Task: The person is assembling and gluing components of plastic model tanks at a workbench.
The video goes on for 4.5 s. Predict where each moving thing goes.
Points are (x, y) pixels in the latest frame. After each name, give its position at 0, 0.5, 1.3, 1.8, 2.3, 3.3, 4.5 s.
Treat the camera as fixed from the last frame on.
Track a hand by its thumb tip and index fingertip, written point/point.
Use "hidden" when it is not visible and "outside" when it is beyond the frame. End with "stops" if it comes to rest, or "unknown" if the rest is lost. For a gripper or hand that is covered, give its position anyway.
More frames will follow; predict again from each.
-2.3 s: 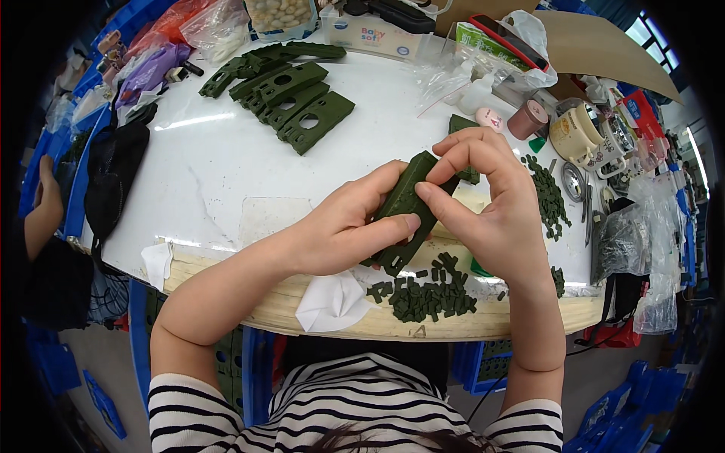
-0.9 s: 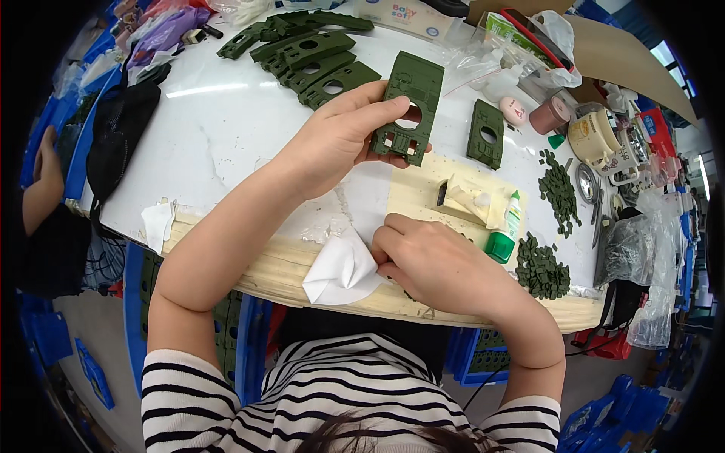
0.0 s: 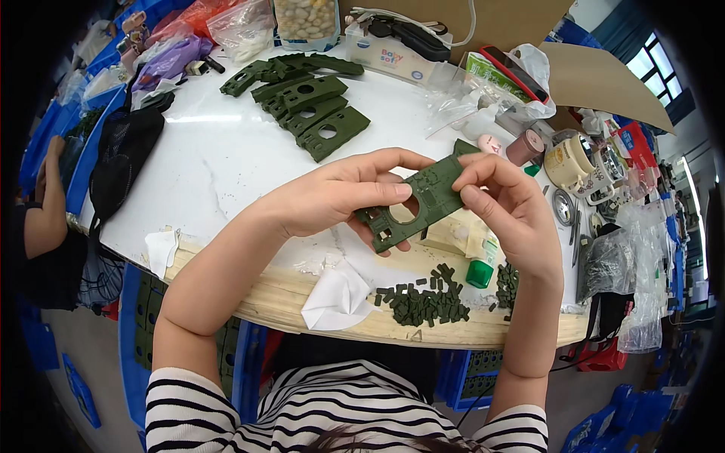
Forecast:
green plastic tank hull: (415, 202) (417, 142) (416, 189) (426, 216) (427, 221) (429, 229) (429, 231)
small green plastic hatch piece: (459, 190) (468, 164) (464, 167) (460, 172) (458, 176) (436, 195) (435, 195)
left hand: (415, 184)/(433, 168) (397, 161)/(392, 108) (386, 147)/(417, 148) (414, 181)/(434, 161) (418, 189)/(436, 164) (422, 212)/(439, 169) (426, 220)/(440, 168)
right hand: (468, 190)/(459, 185) (477, 165)/(468, 157) (469, 179)/(471, 164) (466, 180)/(461, 160) (466, 180)/(458, 174) (443, 203)/(445, 198) (442, 206)/(446, 201)

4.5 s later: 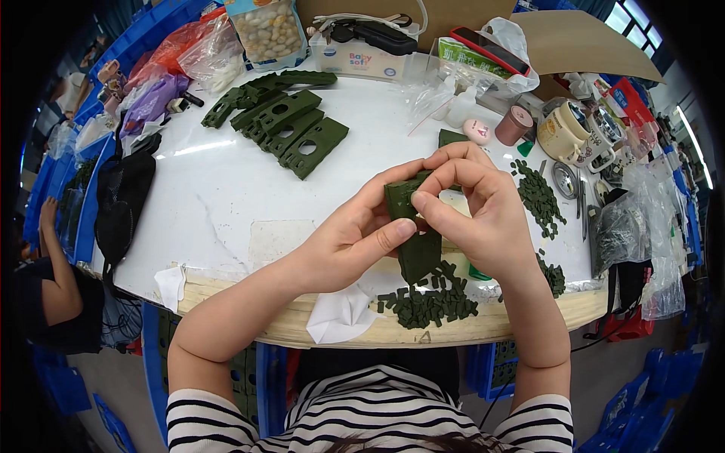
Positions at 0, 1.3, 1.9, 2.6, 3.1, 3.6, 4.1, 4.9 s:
green plastic tank hull: (416, 232) (416, 237) (416, 239) (377, 270) (365, 183) (370, 176) (364, 168) (377, 181)
small green plastic hatch piece: (415, 195) (426, 191) (424, 191) (410, 226) (415, 178) (419, 177) (413, 175) hidden
small green plastic hatch piece: hidden hidden hidden hidden hidden (513, 249) (517, 202) (437, 209)
left hand: (409, 222)/(418, 166) (414, 221)/(433, 168) (413, 221)/(430, 170) (388, 214)/(423, 187) (395, 200)/(392, 140) (389, 193)/(398, 150) (388, 191)/(395, 138) (398, 216)/(403, 159)
right hand: (423, 205)/(428, 199) (430, 200)/(447, 196) (427, 201)/(444, 195) (430, 279)/(405, 195) (438, 227)/(451, 170) (516, 254)/(522, 248) (524, 210)/(515, 196) (446, 219)/(448, 211)

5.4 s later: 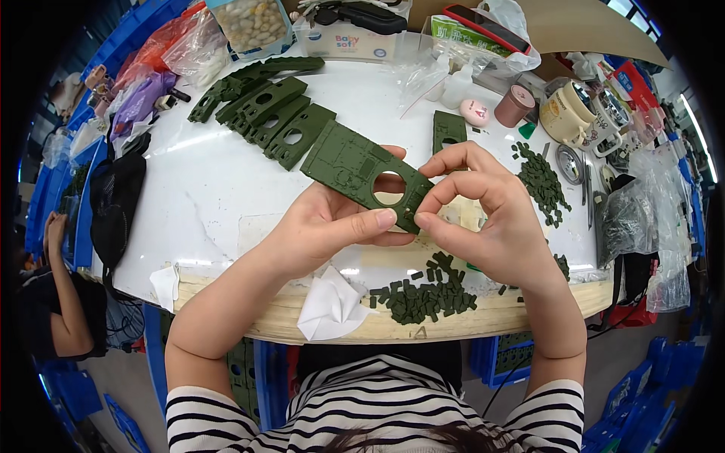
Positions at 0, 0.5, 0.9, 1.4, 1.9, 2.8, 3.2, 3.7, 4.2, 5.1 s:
green plastic tank hull: (367, 176) (367, 176) (369, 177) (363, 166) (366, 156) (217, 216) (204, 203) (199, 193) (192, 197) (192, 197)
green plastic tank hull: (293, 65) (293, 65) (293, 65) (293, 65) (293, 65) (293, 65) (293, 65) (293, 65) (293, 65) (301, 48)
small green plastic hatch piece: (415, 216) (414, 216) (415, 216) (409, 197) (398, 194) hidden hidden hidden hidden hidden
left hand: (393, 216)/(399, 154) (396, 219)/(397, 153) (399, 218)/(399, 155) (385, 201)/(395, 143) (373, 189)/(389, 135) (200, 218)/(215, 208) (218, 237)/(197, 196) (201, 218)/(177, 191) (187, 172)/(158, 144) (294, 61)/(287, 55)
right hand: (428, 221)/(435, 214) (427, 222)/(435, 215) (429, 220)/(437, 213) (433, 204)/(424, 189) (452, 202)/(433, 171) (462, 167)/(458, 159) (458, 166)/(457, 162) (458, 165)/(460, 164) (459, 164)/(461, 163) (493, 142)/(498, 141)

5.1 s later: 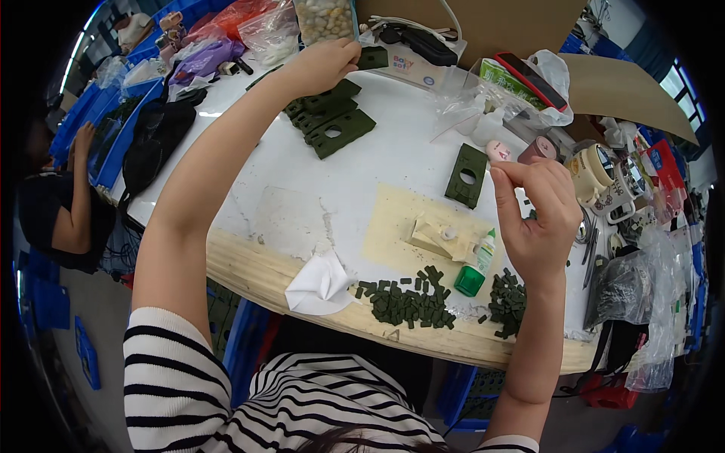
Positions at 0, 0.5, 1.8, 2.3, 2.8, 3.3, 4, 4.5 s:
green plastic tank hull: (362, 58) (378, 107) (404, 159) (405, 197) (410, 170) (395, 167) (398, 192) (400, 201)
white and green glue bottle: (477, 264) (477, 264) hidden (517, 180) (508, 182) (522, 180) (520, 197) (505, 203)
left hand: (354, 67)/(349, 60) (350, 91)/(391, 97) (379, 120)/(408, 140) (387, 151)/(413, 178) (360, 118)/(422, 146) (408, 207)/(411, 151) (408, 231)/(416, 168) (407, 243)/(421, 177)
right hand: (501, 173)/(505, 172) (511, 259)/(503, 245) unknown

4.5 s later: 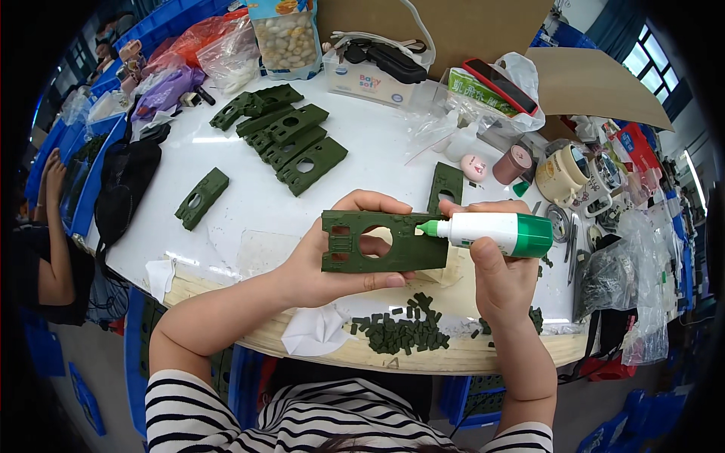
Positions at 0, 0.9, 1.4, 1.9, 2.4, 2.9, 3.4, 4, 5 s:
green plastic tank hull: (384, 241) (386, 240) (386, 240) (384, 236) (385, 237) (385, 237) (384, 236) (382, 234) (407, 288)
white and green glue bottle: (489, 233) (488, 235) (487, 234) (491, 233) (488, 236) (488, 236) (486, 236) (494, 225) (470, 250)
right hand: (470, 246)/(476, 205) (469, 245)/(473, 210) (470, 243)/(473, 209) (480, 241)/(478, 208) (470, 246)/(472, 212) (468, 245)/(471, 211) (468, 246)/(469, 210) (505, 229)/(487, 200) (447, 268)/(454, 223)

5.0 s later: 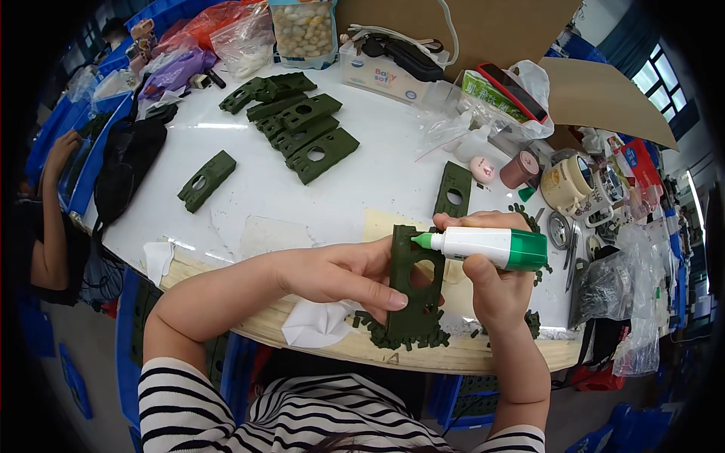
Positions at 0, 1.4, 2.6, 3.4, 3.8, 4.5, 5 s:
white and green glue bottle: (484, 247) (488, 243) (480, 249) (510, 235) stops
left hand: (405, 301)/(434, 255) (406, 299)/(438, 258) (401, 301)/(436, 252) (403, 299)/(436, 248) (402, 298)/(435, 248) (402, 297)/(435, 244) (401, 297)/(437, 241)
right hand: (458, 264)/(467, 220) (468, 260)/(472, 217) (452, 268)/(460, 222) (503, 244)/(495, 210) (499, 243)/(493, 211) (506, 242)/(497, 211) (502, 248)/(488, 216)

